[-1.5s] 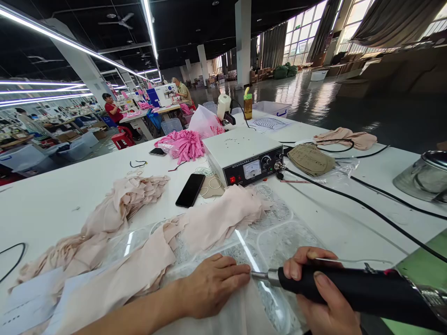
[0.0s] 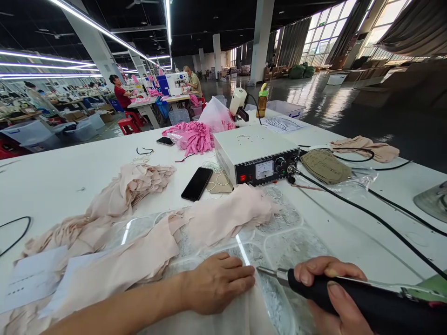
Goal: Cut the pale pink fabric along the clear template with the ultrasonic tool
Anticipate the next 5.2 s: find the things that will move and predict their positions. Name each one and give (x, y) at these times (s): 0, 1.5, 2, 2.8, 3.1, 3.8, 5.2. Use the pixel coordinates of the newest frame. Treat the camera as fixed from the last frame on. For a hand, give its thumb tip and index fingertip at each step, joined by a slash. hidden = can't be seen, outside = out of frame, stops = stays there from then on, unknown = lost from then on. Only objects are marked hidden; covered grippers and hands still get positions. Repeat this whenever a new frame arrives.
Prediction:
black handheld ultrasonic cutter: (363, 301) (387, 313) (384, 309) (402, 332) (398, 329) outside outside
pale pink fabric piece: (225, 317) (231, 315) (231, 314) (233, 322) (233, 322) (233, 320) (229, 317)
left hand: (242, 291)/(256, 285) (248, 294)/(263, 284) (252, 295)/(263, 288) (256, 300)/(264, 293) (256, 300)/(264, 293) (255, 303)/(263, 298) (257, 312)/(270, 305)
right hand: (331, 278)/(333, 277) (334, 277)/(333, 273) (334, 276)/(333, 272) (358, 299)/(352, 293) (350, 296)/(346, 289) (372, 316)/(365, 308) (360, 317)/(358, 312)

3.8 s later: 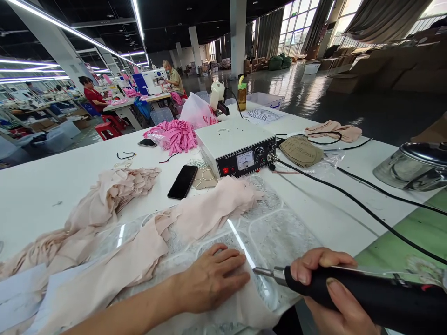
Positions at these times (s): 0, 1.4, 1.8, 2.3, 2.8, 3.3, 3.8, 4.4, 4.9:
black handheld ultrasonic cutter: (360, 292) (343, 291) (341, 291) (373, 314) (378, 314) (358, 299) (349, 298) (355, 301) (370, 316)
pale pink fabric piece: (221, 303) (218, 301) (219, 300) (214, 294) (216, 292) (215, 292) (214, 292) (213, 291) (213, 282)
left hand: (240, 284)/(248, 278) (243, 291)/(255, 283) (243, 291)/(255, 283) (235, 286)/(250, 282) (236, 289)/(245, 280) (235, 290)/(245, 283) (235, 289)/(246, 282) (233, 283)/(245, 281) (238, 300)/(248, 288)
right hand: (330, 274)/(325, 269) (318, 276)/(318, 272) (309, 272)/(312, 273) (348, 292)/(340, 288) (339, 291)/(334, 284) (325, 280)/(321, 275) (319, 280)/(317, 276) (322, 280)/(321, 277) (335, 294)/(329, 285)

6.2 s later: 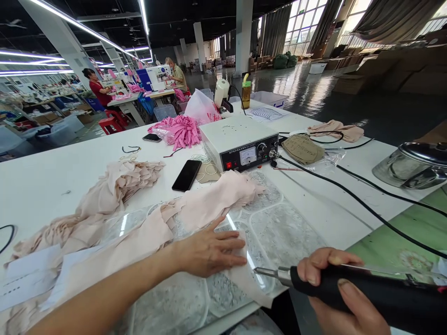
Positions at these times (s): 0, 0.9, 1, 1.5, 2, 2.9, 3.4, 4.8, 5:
black handheld ultrasonic cutter: (363, 291) (381, 306) (378, 304) (373, 296) (372, 294) (360, 293) (331, 282) (322, 278) (334, 286)
pale pink fabric piece: (214, 253) (214, 266) (214, 265) (213, 265) (212, 265) (212, 267) (209, 271) (209, 267) (209, 267)
left hand: (233, 268)/(245, 265) (239, 299)/(251, 279) (239, 299)/(251, 281) (240, 304)/(253, 285) (243, 313)/(256, 290) (249, 331)/(260, 297) outside/(259, 298) stops
right hand: (339, 272)/(332, 267) (343, 283)/(338, 270) (340, 281)/(334, 268) (343, 280)/(331, 267) (344, 278)/(330, 266) (340, 276)/(331, 267) (320, 270)/(320, 260) (302, 267)/(307, 264) (318, 273)/(317, 265)

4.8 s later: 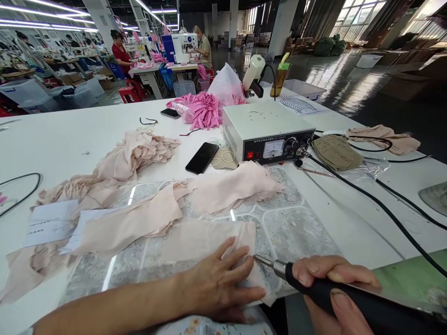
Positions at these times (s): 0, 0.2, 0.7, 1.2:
black handheld ultrasonic cutter: (360, 302) (373, 314) (379, 325) outside
right hand: (333, 282)/(339, 281) (351, 294)/(352, 285) (350, 301)/(351, 299) outside/(374, 325)

